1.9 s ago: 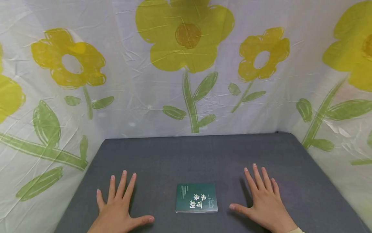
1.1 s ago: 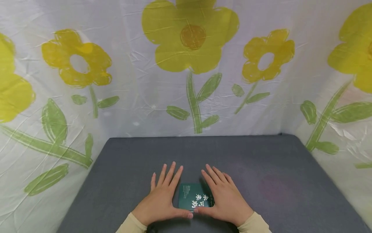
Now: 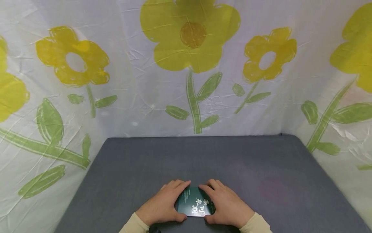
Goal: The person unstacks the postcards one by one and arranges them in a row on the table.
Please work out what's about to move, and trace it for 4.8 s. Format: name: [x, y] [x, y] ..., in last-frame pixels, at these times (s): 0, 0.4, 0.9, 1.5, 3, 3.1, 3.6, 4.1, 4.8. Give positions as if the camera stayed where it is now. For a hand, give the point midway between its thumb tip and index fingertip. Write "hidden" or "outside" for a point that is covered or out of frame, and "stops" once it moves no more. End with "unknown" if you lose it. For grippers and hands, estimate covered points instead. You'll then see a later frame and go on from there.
green postcard with large white calligraphy: [196, 201] [194, 200] [157, 183] [128, 169] [121, 168] stops
red postcard with white text: hidden hidden [190, 205] [190, 205] [190, 205] [190, 205] [196, 205] [195, 208] [186, 195]
left hand: [187, 197] [185, 196] [152, 179] [125, 167] [164, 183] [175, 191] [186, 202] [186, 205] [176, 192]
right hand: [198, 201] [196, 199] [163, 182] [137, 170] [174, 181] [183, 187] [199, 203] [199, 207] [190, 194]

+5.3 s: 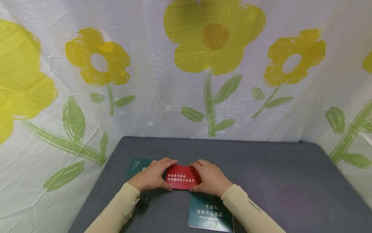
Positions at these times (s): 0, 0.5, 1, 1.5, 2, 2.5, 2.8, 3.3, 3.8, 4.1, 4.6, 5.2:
red postcard with white text: [182, 177] [177, 171] [176, 170] [180, 171] stops
green postcard with horizontal white text: [211, 214] [211, 214] [211, 214] [211, 214] [211, 214] [211, 214] [211, 214] [211, 213] [214, 202] [216, 185] [217, 174] [216, 173]
left hand: [173, 175] [168, 168] [167, 168] [168, 169] [198, 207] [199, 213] [198, 210] [197, 209] [199, 197] [202, 182] [202, 170] [201, 170]
right hand: [187, 177] [182, 171] [181, 170] [185, 169] [210, 206] [213, 213] [212, 213] [211, 213] [214, 200] [216, 184] [216, 172] [216, 172]

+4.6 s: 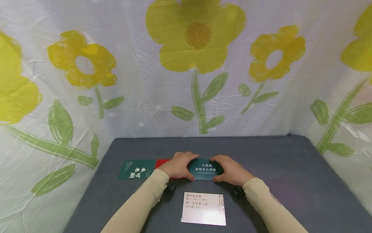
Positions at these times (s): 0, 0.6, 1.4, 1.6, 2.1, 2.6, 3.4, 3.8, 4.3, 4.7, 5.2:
white postcard with red text: [204, 208] [204, 208] [204, 208] [203, 208] [204, 208] [204, 207] [220, 193] [236, 178] [240, 170] stops
left hand: [194, 167] [193, 167] [193, 198] [192, 205] [192, 207] [192, 207] [207, 191] [223, 176] [230, 168] stops
right hand: [207, 169] [207, 168] [205, 195] [204, 206] [205, 208] [206, 208] [221, 194] [238, 178] [243, 170] stops

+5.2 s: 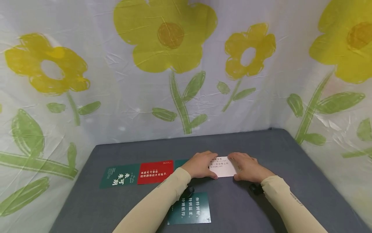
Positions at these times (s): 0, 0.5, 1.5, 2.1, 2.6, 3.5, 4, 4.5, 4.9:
green postcard with three columns of text: [189, 208] [189, 208] [187, 209] [187, 208] [187, 208] [186, 207] [190, 204] [220, 183] [245, 167]
left hand: [214, 165] [207, 173] [178, 208] [177, 209] [177, 209] [177, 207] [181, 204] [208, 183] [233, 167]
right hand: [227, 167] [219, 168] [189, 210] [191, 209] [190, 208] [191, 206] [194, 203] [222, 182] [247, 166]

